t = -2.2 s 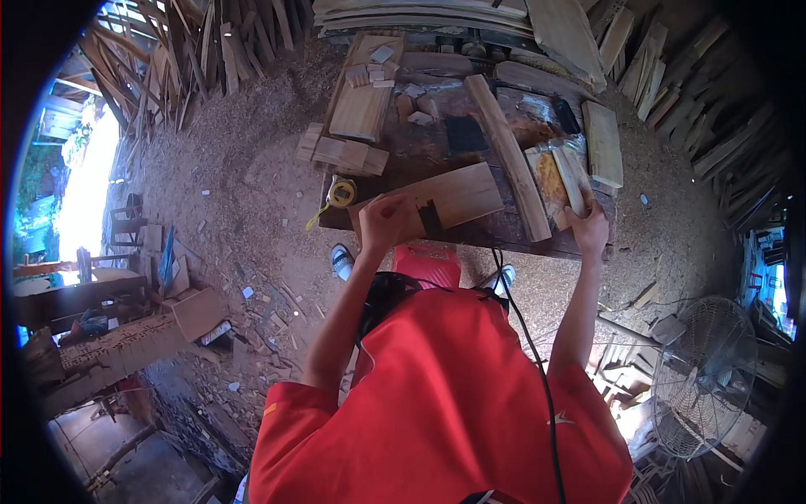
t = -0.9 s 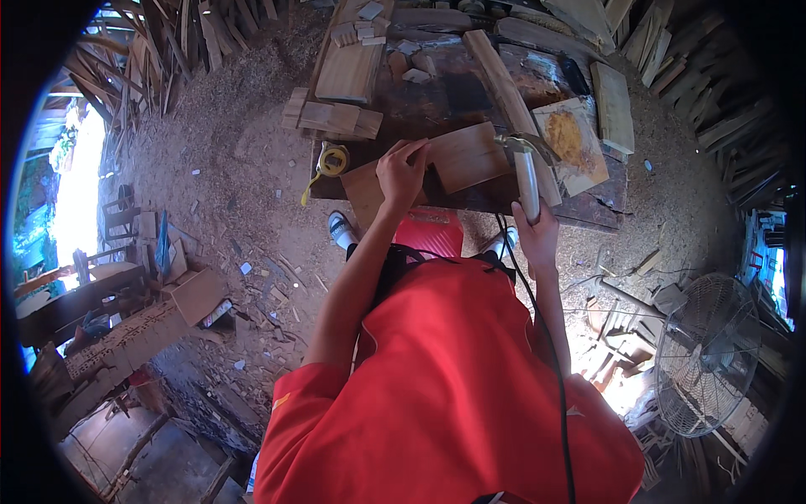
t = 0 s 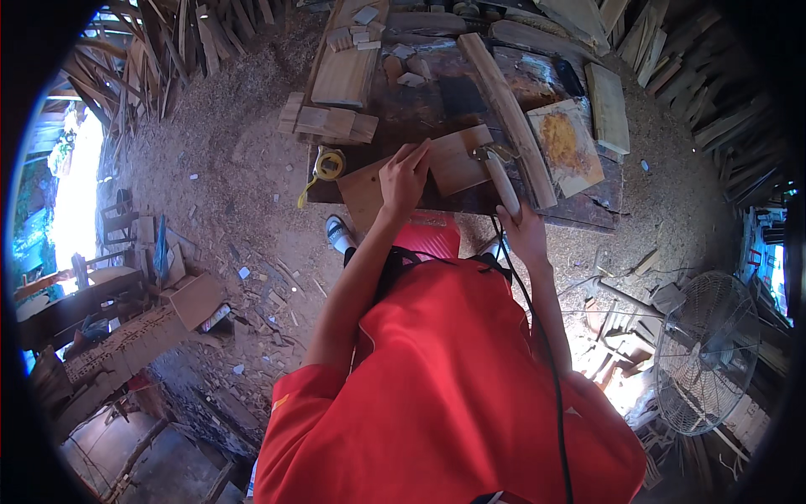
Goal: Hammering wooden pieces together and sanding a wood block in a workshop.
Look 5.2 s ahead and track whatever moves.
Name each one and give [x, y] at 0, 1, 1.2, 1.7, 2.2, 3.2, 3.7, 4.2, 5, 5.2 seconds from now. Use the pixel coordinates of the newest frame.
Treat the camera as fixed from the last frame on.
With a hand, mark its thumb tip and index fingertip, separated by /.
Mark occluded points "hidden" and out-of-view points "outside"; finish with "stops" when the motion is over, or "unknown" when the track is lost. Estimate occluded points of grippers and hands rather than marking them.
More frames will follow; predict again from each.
claw hammer with wooden handle: [501, 180] [467, 167] [466, 168] [477, 161] [465, 170] [471, 153] stops
left hand: [428, 154]/[429, 139] [428, 159]/[411, 127] [428, 157]/[413, 124] [437, 176]/[407, 142] [442, 179]/[408, 142] [416, 138]/[411, 127] [426, 122]/[415, 122] [424, 113]/[427, 114] [425, 124]/[415, 119] [425, 112]/[418, 110]
right hand: [500, 209]/[513, 213] [474, 196]/[485, 192] [472, 195]/[485, 193] [479, 193]/[489, 189] [473, 196]/[485, 191] [473, 179]/[487, 184] [471, 175]/[481, 170] stops

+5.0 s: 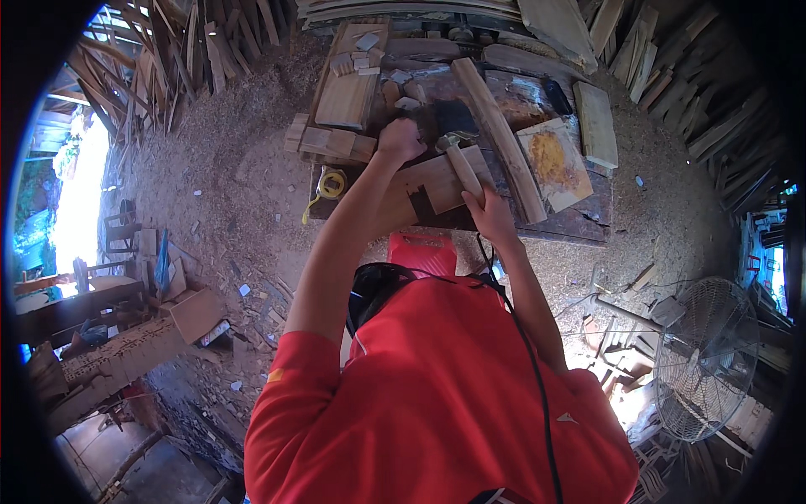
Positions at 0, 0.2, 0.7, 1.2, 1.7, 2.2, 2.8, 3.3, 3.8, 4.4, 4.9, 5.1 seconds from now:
claw hammer with wooden handle: [463, 170] [464, 171] [463, 170] [463, 170] [464, 172] [458, 191] [460, 183] [475, 175] [462, 189] [466, 181] [467, 169] [466, 168]
left hand: [421, 146]/[412, 142] [421, 135]/[415, 133] [412, 169]/[416, 161] [418, 176]/[420, 169] [421, 178]/[420, 156] [421, 181]/[400, 139] [424, 187]/[408, 150] [417, 202]/[404, 180] [416, 202]/[405, 179] [416, 200]/[405, 178] [414, 181]/[408, 168] [414, 176]/[410, 166]
right hand: [463, 193]/[475, 189] [464, 193]/[476, 189] [463, 194]/[477, 196] [463, 194]/[478, 198] [465, 195]/[477, 195] [465, 215]/[479, 210] [467, 211]/[480, 208] [472, 206]/[486, 202] [473, 208]/[486, 202] [467, 208]/[481, 210] [468, 191]/[483, 193] [467, 190]/[482, 194]

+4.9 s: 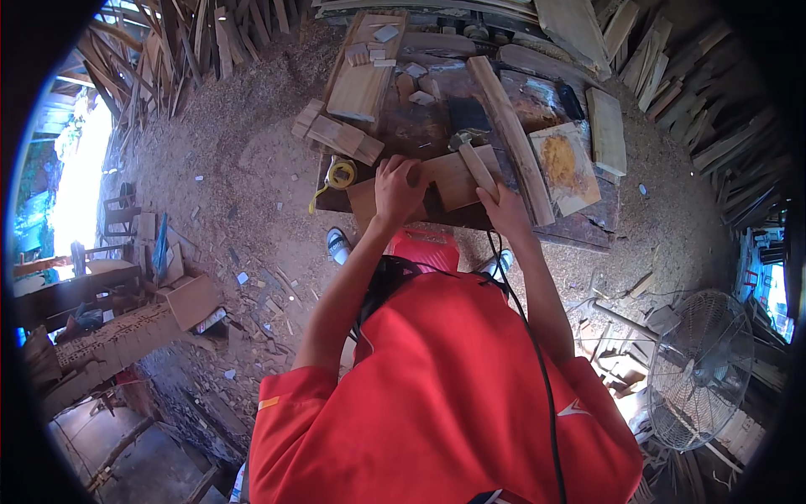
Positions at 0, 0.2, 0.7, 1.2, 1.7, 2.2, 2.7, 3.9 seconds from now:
claw hammer with wooden handle: [477, 168] [477, 167] [479, 158] [481, 162] [480, 161] [481, 159] [482, 158] [483, 151]
left hand: [424, 176]/[419, 163] [425, 171]/[421, 161] [424, 158]/[421, 153] [440, 198]/[433, 188] [444, 202]/[431, 184] [440, 194]/[431, 182] [441, 196]/[431, 183] [439, 196]/[434, 176]
right hand: [478, 189]/[492, 192] [477, 188]/[491, 193] [477, 178]/[488, 191] [477, 181]/[489, 191] [477, 180]/[490, 189] [477, 181]/[489, 188] [478, 180]/[491, 188] [479, 168]/[494, 177]

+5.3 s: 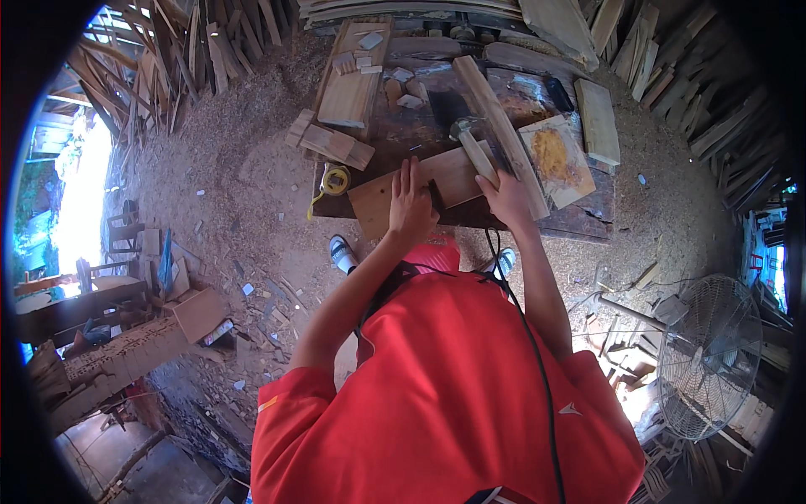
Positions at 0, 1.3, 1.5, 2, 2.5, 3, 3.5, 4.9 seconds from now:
left hand: [428, 207]/[420, 191] [435, 211]/[432, 205] [436, 212]/[432, 207] [436, 220]/[435, 213] [434, 215]/[431, 204] [428, 203]/[426, 197] [424, 174]/[426, 168] [426, 176]/[427, 169]

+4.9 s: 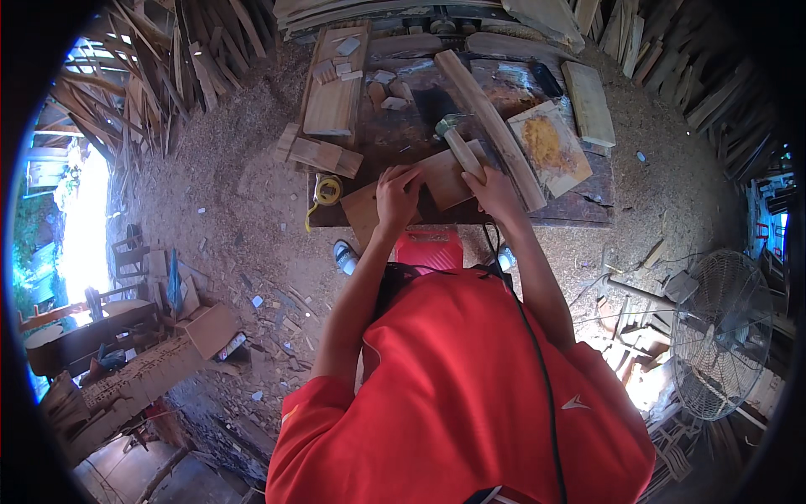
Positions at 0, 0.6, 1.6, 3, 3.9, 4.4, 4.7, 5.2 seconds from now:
claw hammer with wooden handle: [463, 154] [464, 153] [468, 152] [460, 188] [465, 182] [462, 181] [463, 178] [459, 184]
left hand: [419, 176]/[420, 169] [420, 177]/[419, 170] [421, 175]/[422, 165] [423, 176]/[398, 140] [423, 175]/[398, 141] [423, 176]/[402, 142] [423, 176]/[403, 142] [435, 196]/[409, 165]
right hand: [463, 175]/[476, 184] [463, 174]/[476, 186] [469, 176]/[478, 187] [458, 207]/[473, 203] [460, 203]/[474, 203] [457, 205]/[472, 204] [460, 201]/[471, 196] [460, 203]/[471, 198]

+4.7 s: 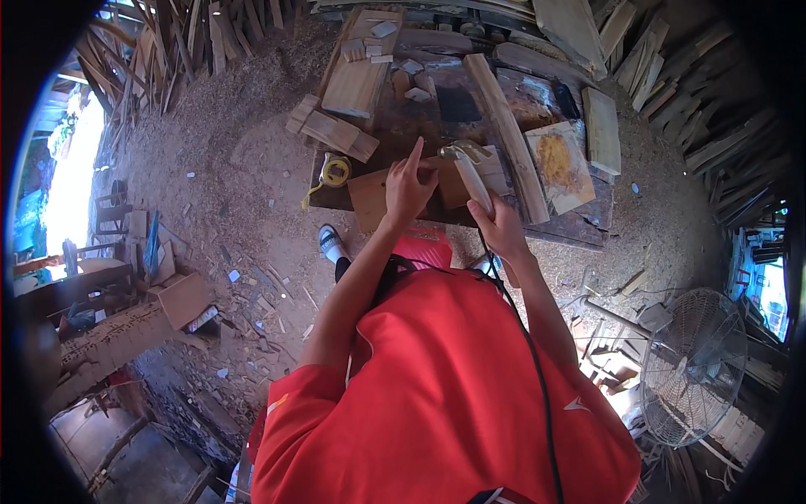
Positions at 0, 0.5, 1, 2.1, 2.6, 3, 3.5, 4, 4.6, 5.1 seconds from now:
claw hammer with wooden handle: [474, 181] [468, 187] [482, 179] [488, 178] [485, 156] [484, 152] stops
left hand: [433, 172]/[420, 136] [441, 194]/[421, 159] [441, 194]/[420, 160] [440, 191]/[420, 159] [435, 179]/[424, 159] [443, 163]/[441, 157] [420, 163]/[422, 155] [425, 170]/[425, 163] stops
right hand: [468, 203]/[478, 200] [467, 205]/[477, 201] [474, 202]/[481, 202] [474, 200]/[479, 202] [478, 167]/[474, 177] [476, 154]/[471, 167] stops

